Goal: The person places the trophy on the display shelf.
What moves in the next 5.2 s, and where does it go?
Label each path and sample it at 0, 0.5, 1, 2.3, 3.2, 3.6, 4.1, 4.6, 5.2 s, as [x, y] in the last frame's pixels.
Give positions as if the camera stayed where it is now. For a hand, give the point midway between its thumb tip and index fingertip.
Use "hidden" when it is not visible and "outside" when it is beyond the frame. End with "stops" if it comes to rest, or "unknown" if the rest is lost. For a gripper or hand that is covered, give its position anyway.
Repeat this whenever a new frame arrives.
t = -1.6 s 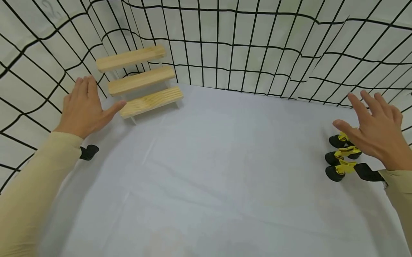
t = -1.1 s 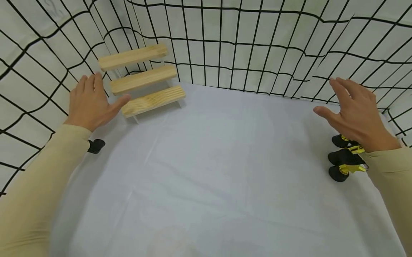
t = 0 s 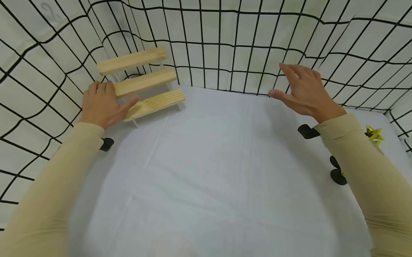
three-tier wooden display shelf: [143, 83] [143, 83] [144, 83] [152, 87] [158, 94] [162, 97] [166, 100] [174, 103] [185, 107]
left hand: [116, 91] [118, 91] [120, 93] [125, 98] [133, 103] [136, 105] [140, 106] [146, 109] [156, 114]
right hand: [266, 78] [250, 71] [231, 72] [187, 85] [174, 98] [177, 103] [182, 105] [190, 109] [201, 115]

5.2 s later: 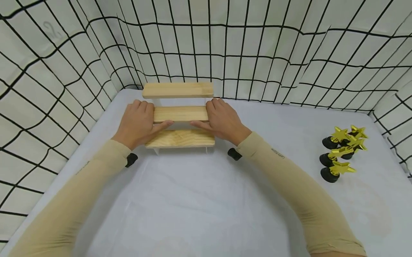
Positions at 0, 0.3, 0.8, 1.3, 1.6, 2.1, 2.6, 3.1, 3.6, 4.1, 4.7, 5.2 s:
three-tier wooden display shelf: [180, 114] [186, 116] [199, 123] [215, 129] [222, 131] [227, 132] [230, 133] [235, 132] [237, 132] [239, 129] stops
left hand: [152, 121] [158, 123] [171, 128] [186, 134] [193, 136] [197, 137] [200, 135] [205, 135] [207, 135] [205, 135] [205, 134] [207, 132]
right hand: [195, 120] [201, 123] [215, 130] [228, 136] [236, 139] [240, 140] [243, 141] [247, 140] [249, 137] [263, 133] [309, 116] [372, 100]

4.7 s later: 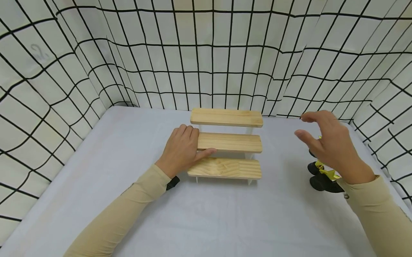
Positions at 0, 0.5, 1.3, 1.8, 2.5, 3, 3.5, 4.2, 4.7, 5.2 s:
right hand: [293, 125] [347, 109] [359, 130] [341, 139] [334, 143] [332, 146] stops

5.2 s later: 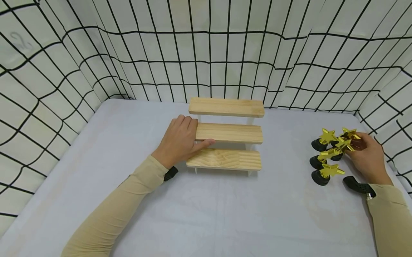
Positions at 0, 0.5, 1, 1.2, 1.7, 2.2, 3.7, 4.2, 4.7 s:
gold star trophy with black base: [346, 138] [345, 138] [345, 138] [345, 138] [347, 137] [356, 135] [342, 123] [323, 126] [300, 132]
right hand: [336, 139] [337, 139] [336, 139] [337, 139] [338, 138] [344, 135] [330, 125] [312, 129] [291, 135]

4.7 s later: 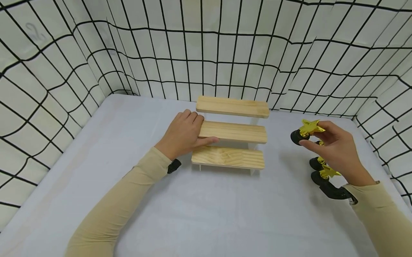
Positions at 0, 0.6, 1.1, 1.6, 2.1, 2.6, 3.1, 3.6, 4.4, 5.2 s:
gold star trophy with black base: [305, 132] [287, 141] [272, 147] [261, 152] [253, 152] [247, 156] [241, 158] [237, 157] [228, 156] [217, 154]
right hand: [295, 136] [278, 146] [264, 152] [254, 157] [246, 157] [239, 160] [234, 161] [230, 160] [220, 158] [209, 156]

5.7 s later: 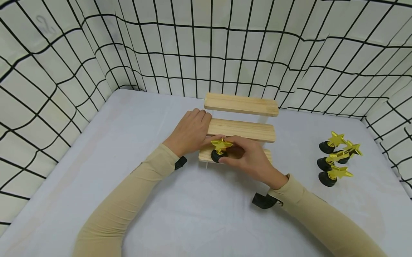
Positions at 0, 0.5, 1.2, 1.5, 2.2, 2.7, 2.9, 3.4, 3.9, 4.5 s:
right hand: [212, 152] [211, 150] [213, 150] [218, 148] [249, 143] [276, 139] [287, 137] [316, 130] [346, 121] [363, 127]

